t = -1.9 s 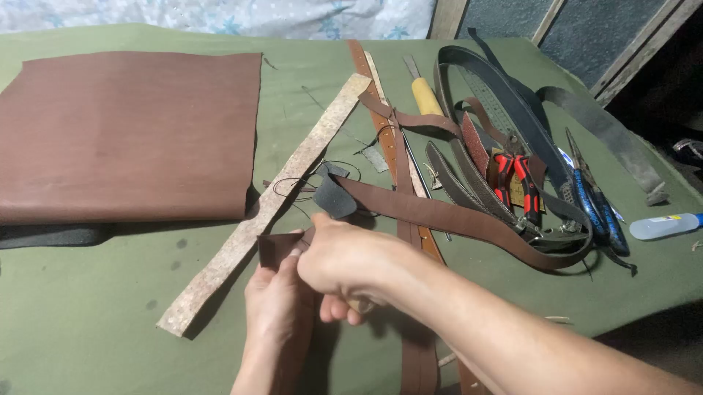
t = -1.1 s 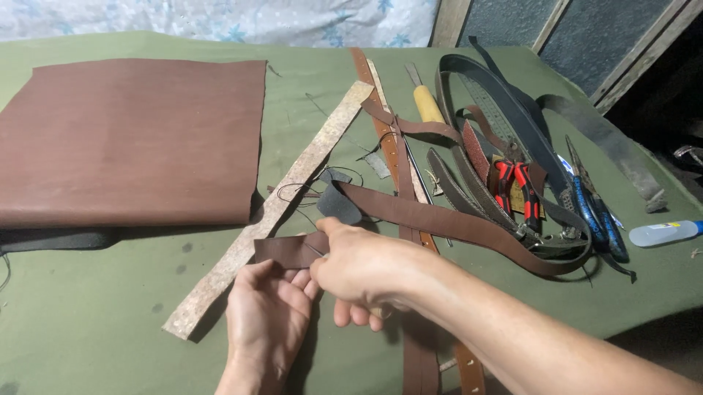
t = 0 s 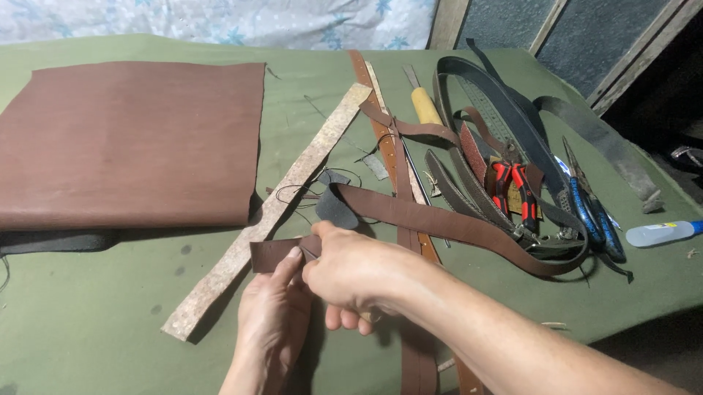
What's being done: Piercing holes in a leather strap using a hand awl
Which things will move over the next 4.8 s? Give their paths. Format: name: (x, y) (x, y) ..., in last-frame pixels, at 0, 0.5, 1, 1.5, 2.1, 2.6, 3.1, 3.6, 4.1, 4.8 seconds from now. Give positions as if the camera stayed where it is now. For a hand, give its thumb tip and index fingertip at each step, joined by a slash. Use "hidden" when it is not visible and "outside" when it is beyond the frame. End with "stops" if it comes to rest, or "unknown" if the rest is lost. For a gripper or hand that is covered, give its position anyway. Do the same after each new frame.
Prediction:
awl with pale wooden handle: (335, 282) (335, 284) (333, 285) (332, 287) (333, 287) (330, 292) stops
left hand: (300, 251)/(311, 245) (297, 251)/(307, 248) (292, 259)/(286, 262) (297, 250)/(288, 276) (295, 251)/(289, 274) (297, 251)/(298, 266) (297, 253)/(298, 268) (289, 253)/(293, 271) (278, 261)/(282, 265) (298, 255)/(286, 272)
right hand: (317, 271)/(324, 224) (315, 270)/(322, 222) (312, 269)/(324, 221) (314, 270)/(323, 222) (316, 269)/(323, 227) (310, 271)/(317, 231) (315, 278)/(320, 229) (312, 276)/(319, 232) (305, 275)/(320, 235) (313, 275)/(316, 237)

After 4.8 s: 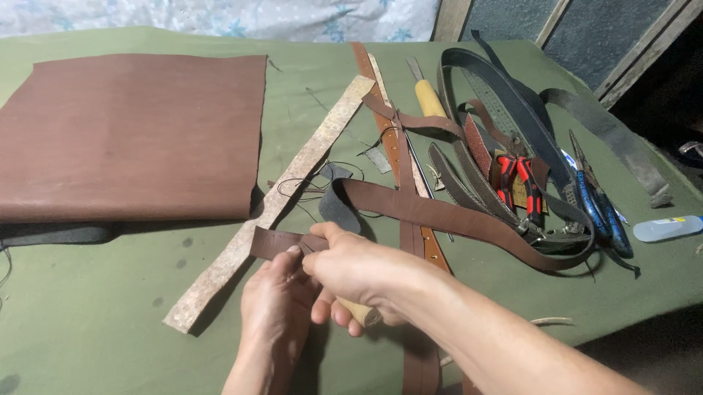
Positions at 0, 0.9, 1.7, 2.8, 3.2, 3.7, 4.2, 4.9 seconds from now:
awl with pale wooden handle: (336, 289) (336, 289) (338, 289) (359, 266) (350, 289) (346, 276) (338, 298) (337, 301)
left hand: (300, 249)/(288, 266) (289, 246)/(291, 261) (297, 245)/(306, 241) (307, 245)/(312, 238) (306, 241)/(309, 234) (323, 260)/(312, 237) (310, 257)/(318, 245) (303, 243)/(308, 230)
right hand: (315, 268)/(318, 231) (313, 265)/(318, 232) (315, 259)/(320, 230) (323, 248)/(330, 241) (321, 261)/(311, 241) (317, 246)/(322, 264) (323, 263)/(313, 253) (312, 265)/(309, 240)

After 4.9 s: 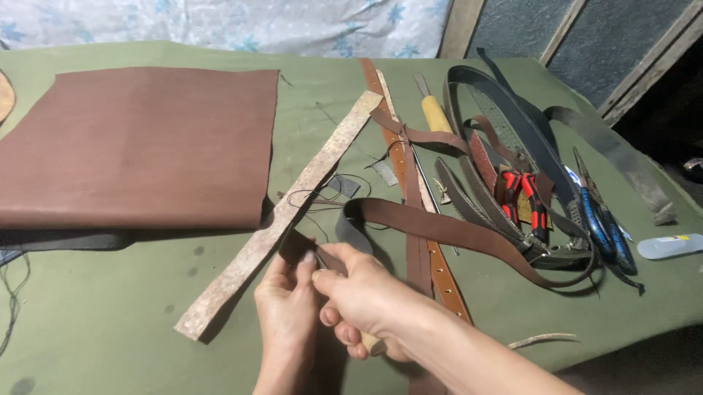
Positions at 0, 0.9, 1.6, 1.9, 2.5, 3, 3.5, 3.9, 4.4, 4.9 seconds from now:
awl with pale wooden handle: (344, 309) (351, 311) (348, 308) (344, 311) (339, 303) (337, 311) (333, 309) (347, 298) (343, 303) (328, 300)
left hand: (310, 252)/(315, 239) (311, 256)/(317, 254) (311, 261)/(321, 250) (314, 267)/(322, 257) (317, 257)/(317, 247) (310, 255)/(300, 274) (313, 257)/(309, 269) (302, 254)/(302, 268) (285, 254)/(286, 265) (284, 255)/(296, 269)
right hand: (321, 273)/(317, 249) (328, 271)/(308, 259) (323, 270)/(321, 254) (328, 270)/(323, 254) (332, 265)/(330, 241) (323, 267)/(330, 241) (323, 284)/(331, 235) (336, 263)/(351, 223) (321, 277)/(329, 235) (313, 281)/(322, 228)

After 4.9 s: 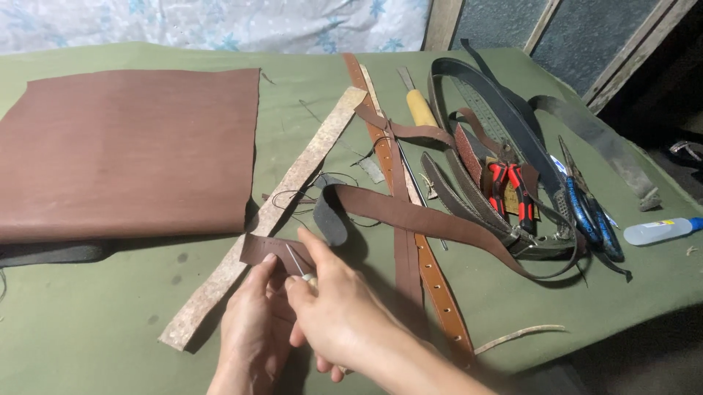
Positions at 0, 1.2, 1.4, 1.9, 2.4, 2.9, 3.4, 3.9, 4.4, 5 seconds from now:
awl with pale wooden handle: (317, 302) (320, 307) (319, 305) (313, 302) (315, 304) (313, 304) (314, 310) (315, 307) (326, 296) (318, 319)
left hand: (272, 257)/(285, 271) (274, 259)/(281, 262) (274, 261)/(291, 260) (264, 261)/(286, 277) (275, 255)/(299, 257) (275, 260)/(286, 258) (274, 258)/(298, 255) (287, 259)/(287, 256) (292, 270)/(294, 262) (301, 283)/(297, 261)
right hand: (301, 284)/(310, 229) (299, 292)/(318, 232) (298, 289)/(317, 231) (286, 283)/(317, 227) (292, 288)/(317, 231) (290, 287)/(314, 233) (295, 282)/(317, 237) (298, 277)/(317, 240) (313, 271)/(296, 254) (309, 279)/(300, 262)

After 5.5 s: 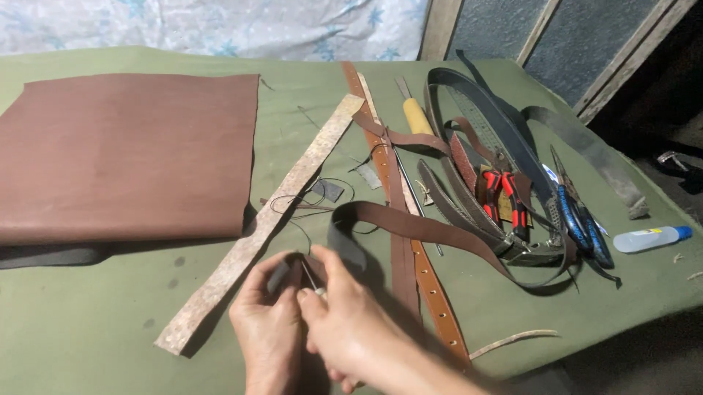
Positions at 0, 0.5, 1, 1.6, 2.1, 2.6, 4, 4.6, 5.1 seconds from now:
awl with pale wooden handle: (326, 309) (332, 324) (316, 321) (329, 314) (336, 295) (306, 253) (300, 246) (311, 252) (321, 248)
left hand: (297, 279)/(294, 257) (302, 294)/(302, 263) (302, 279)/(294, 258) (304, 268)/(301, 268) (266, 258)/(279, 263) (278, 260)/(289, 247) (271, 258)/(282, 255) (236, 252)/(263, 257) (218, 259)/(266, 259)
right hand: (306, 291)/(317, 245) (310, 280)/(306, 262) (298, 272)/(297, 263) (299, 298)/(302, 262) (303, 279)/(315, 245) (277, 261)/(279, 262) (274, 255)/(276, 261) (286, 258)/(299, 249) (293, 256)/(304, 261)

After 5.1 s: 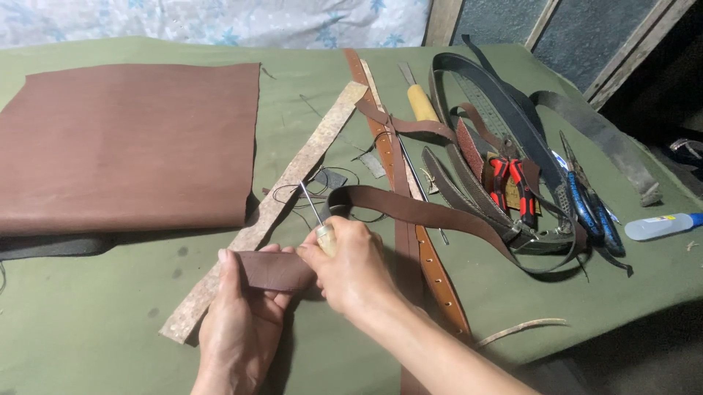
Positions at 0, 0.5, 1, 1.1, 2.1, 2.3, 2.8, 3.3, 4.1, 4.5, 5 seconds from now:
awl with pale wooden handle: (326, 239) (338, 238) (337, 242) (337, 242) (328, 290) (324, 303) (327, 294) (337, 292) (336, 287) (324, 287) (322, 293)
left hand: (222, 251)/(271, 251) (255, 256)/(264, 254) (252, 256)/(271, 245) (256, 256)/(274, 244) (265, 256)/(275, 248) (264, 254)/(278, 244) (263, 256)/(277, 246) (266, 256)/(278, 246) (279, 264)/(273, 263) (277, 259)/(272, 270) (275, 258)/(283, 258)
right hand: (297, 247)/(309, 253) (317, 243)/(319, 248) (318, 250)/(320, 253) (319, 250)/(321, 253) (320, 296)/(308, 258) (317, 314)/(298, 254) (324, 303)/(297, 253) (342, 301)/(311, 248) (327, 302)/(307, 252) (303, 285)/(305, 240) (300, 288)/(306, 243)

